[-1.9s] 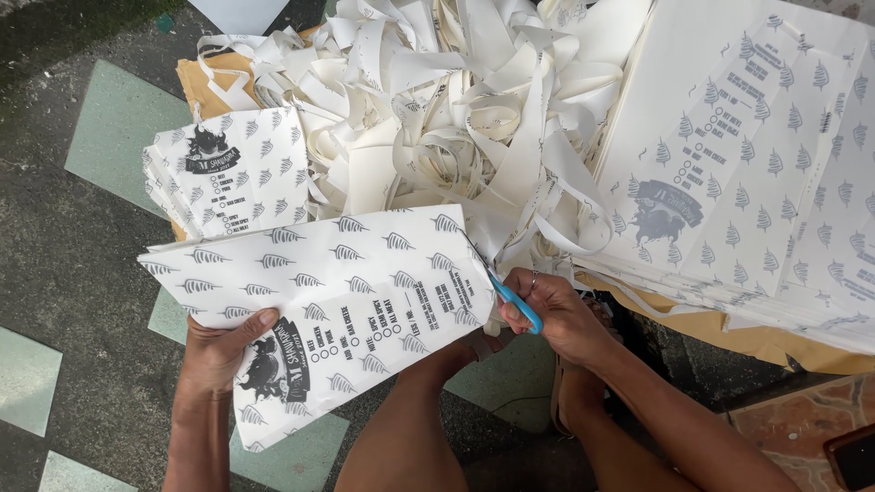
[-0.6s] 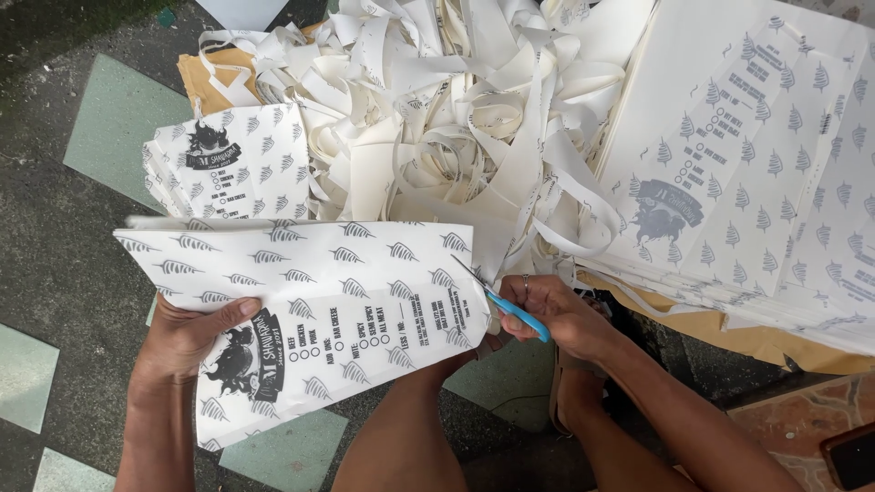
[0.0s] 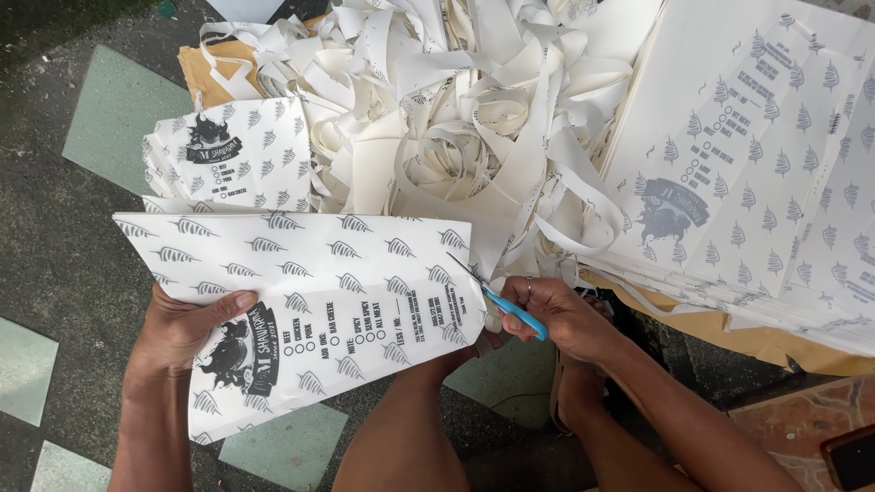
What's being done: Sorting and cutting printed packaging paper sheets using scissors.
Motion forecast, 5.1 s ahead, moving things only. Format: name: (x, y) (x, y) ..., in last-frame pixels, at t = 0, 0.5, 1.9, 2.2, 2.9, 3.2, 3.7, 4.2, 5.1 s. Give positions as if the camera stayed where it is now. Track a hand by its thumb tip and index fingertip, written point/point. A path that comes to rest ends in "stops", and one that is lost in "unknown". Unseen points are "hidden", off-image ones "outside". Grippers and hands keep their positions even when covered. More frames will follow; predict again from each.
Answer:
blue and white scissors: (500, 302) (499, 301) (531, 316) (558, 297) (542, 220) (535, 241) (507, 280) (508, 255) (553, 232)
bundle of tapered printed wrappers: (314, 307) (318, 303) (292, 286) (330, 310) (404, 320) (417, 289) (413, 300) (367, 311) (412, 300)
left hand: (250, 304)/(239, 246) (256, 302)/(245, 248) (240, 303)/(214, 258) (206, 352)/(265, 302) (310, 347)/(276, 313) (279, 329)/(356, 325) (355, 324)/(351, 305) (319, 335)/(301, 298) (348, 323)/(343, 303)
right hand: (510, 324)/(509, 325) (502, 324)/(507, 326) (538, 340)/(535, 331) (587, 318)/(526, 320) (484, 247)/(503, 231) (476, 263)/(505, 261) (474, 294)/(494, 286) (482, 277)/(522, 235) (514, 253)/(536, 234)

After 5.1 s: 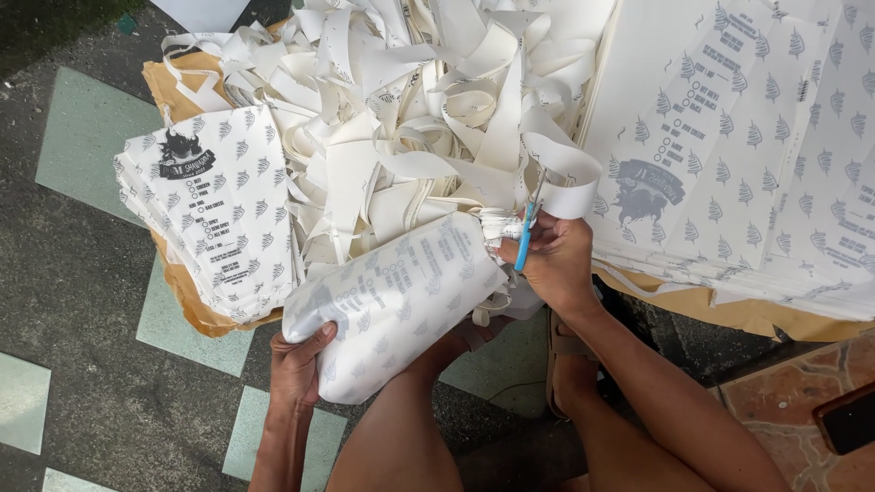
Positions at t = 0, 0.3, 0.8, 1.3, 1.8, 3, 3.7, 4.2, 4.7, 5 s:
blue and white scissors: (528, 223) (518, 227) (567, 213) (545, 217) (497, 249) (519, 242) (501, 276) (508, 280) (511, 291) (512, 303)
bundle of tapered printed wrappers: (394, 301) (400, 299) (374, 289) (387, 280) (328, 332) (392, 299) (380, 312) (377, 324) stops
left hand: (333, 329)/(327, 309) (345, 317)/(336, 302) (317, 328)/(300, 299) (337, 318)/(325, 294) (275, 367)/(258, 350) (319, 327)/(311, 300) (308, 320)/(304, 298) (302, 321)/(301, 299) stops
right hand: (491, 247)/(511, 226) (496, 247)/(510, 224) (510, 233)/(538, 213) (522, 240)/(545, 205) (480, 276)/(497, 234) (504, 255)/(520, 226) (519, 280)/(504, 265) (505, 309)/(508, 271) (508, 305)/(510, 280) (507, 321)/(510, 294)

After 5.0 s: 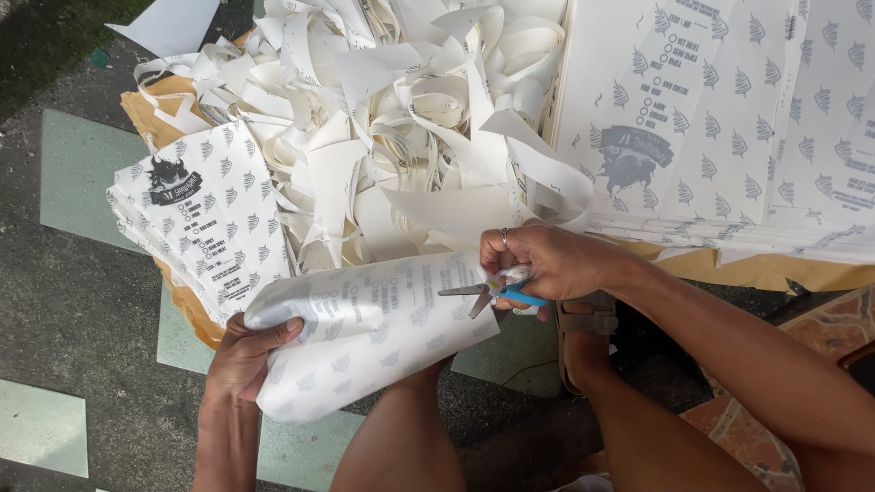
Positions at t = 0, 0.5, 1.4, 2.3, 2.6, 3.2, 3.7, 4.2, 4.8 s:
blue and white scissors: (500, 290) (504, 299) (505, 249) (514, 256) (498, 210) (478, 234) (403, 344) (367, 379) (545, 195)
bundle of tapered printed wrappers: (372, 328) (373, 322) (361, 294) (259, 334) (285, 322) (354, 310) (310, 280) (255, 327) (192, 237)
left hand: (298, 329)/(295, 308) (307, 313)/(306, 293) (297, 322)/(278, 301) (193, 348)/(178, 309) (220, 342)/(198, 301) (313, 312)/(300, 282) (303, 279)/(309, 290) (270, 336)/(283, 317) (194, 263)/(188, 261)
right hand: (497, 308)/(498, 281) (498, 324)/(495, 295) (495, 264)/(505, 233) (520, 260)/(519, 236) (482, 241)/(500, 197) (467, 260)/(492, 224) (411, 315)/(425, 302) (377, 377)/(376, 343) (523, 226)/(539, 195)

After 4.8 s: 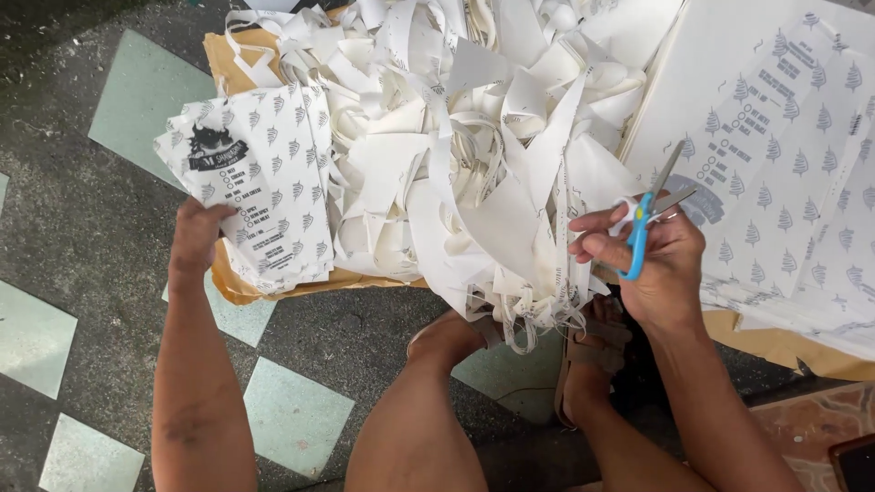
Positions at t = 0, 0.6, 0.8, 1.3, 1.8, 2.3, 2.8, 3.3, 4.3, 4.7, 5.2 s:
blue and white scissors: (643, 216) (710, 202) (769, 196) (722, 290) (740, 308) (743, 313) (800, 351) (874, 399) stops
bundle of tapered printed wrappers: (253, 184) (264, 180) (377, 162) stops
bunch of large uncut printed sheets: (779, 178) (779, 178) (779, 178) (779, 178) (779, 178) (779, 178) (779, 178) (779, 178) (779, 178) outside outside
left hand: (235, 211)/(230, 207) (288, 201)/(214, 166) (305, 218)/(232, 186) (271, 229)/(181, 213) (489, 152)/(500, 80) (576, 222)/(549, 210) (606, 162)/(619, 114) (618, 170)/(608, 154) (633, 160)/(629, 150) (642, 157)/(642, 139) (657, 160)/(637, 154)
right hand: (587, 245)/(610, 219) (640, 228)/(674, 210) (698, 216)/(745, 213) (707, 310)/(704, 301) (734, 329)/(738, 315) (729, 329)/(735, 317) (779, 305)/(783, 310) (650, 230)/(688, 196) (680, 236)/(695, 208) (721, 219)/(718, 204) (713, 220)/(711, 211)

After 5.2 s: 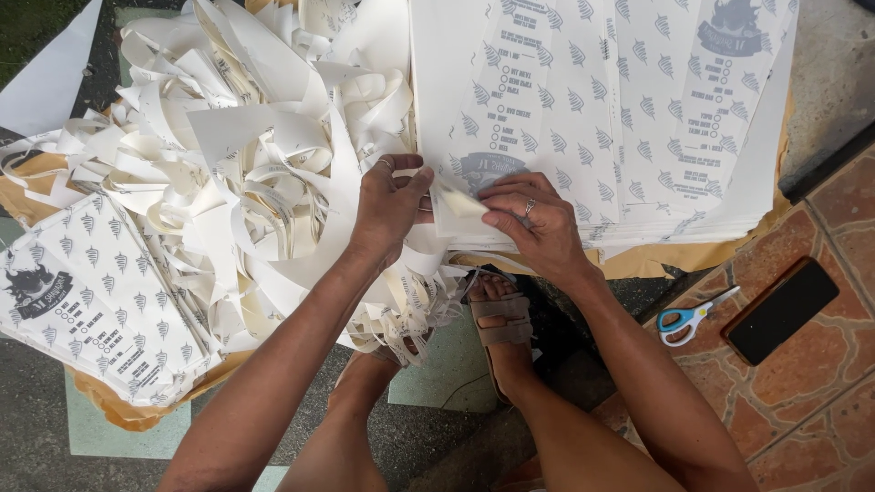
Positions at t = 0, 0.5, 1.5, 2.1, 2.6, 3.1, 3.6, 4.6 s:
left hand: (425, 170)/(418, 164) (432, 194)/(413, 159) (468, 187)/(447, 169) (466, 215)/(452, 208) (467, 211)/(451, 201) (464, 202)/(452, 189) (465, 213)/(451, 203) (456, 220)/(452, 212)
right hand: (486, 213)/(482, 204) (519, 189)/(519, 185) (484, 229)/(491, 216) (481, 235)/(485, 217) (482, 223)/(481, 217) (483, 212)/(483, 211) (473, 221)/(474, 204) (469, 215)/(475, 189)

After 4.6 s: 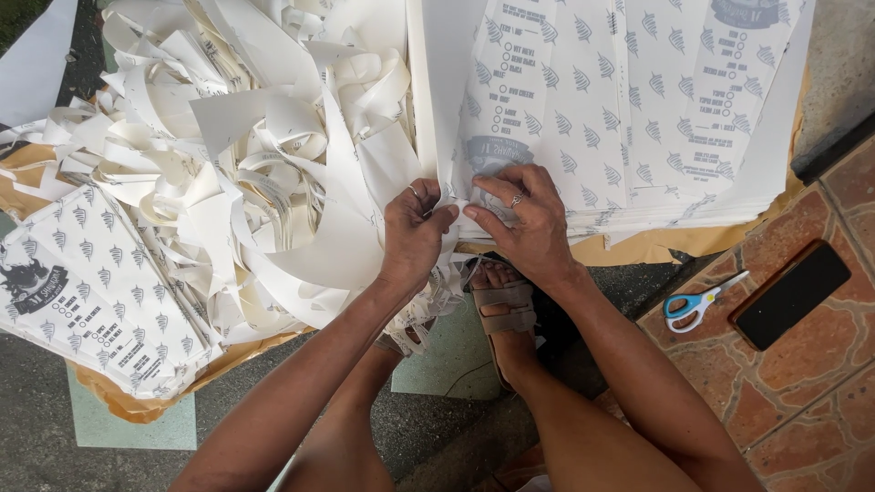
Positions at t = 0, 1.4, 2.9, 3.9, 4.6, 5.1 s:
left hand: (455, 207)/(450, 199) (442, 193)/(440, 196) (446, 132)/(448, 162) (466, 95)/(459, 119) (486, 96)/(453, 117) (464, 93)/(451, 103)
right hand: (469, 203)/(474, 175) (448, 180)/(445, 171) (474, 162)/(473, 137) (491, 147)/(497, 125) (501, 121)/(504, 114) (481, 125)/(483, 116)

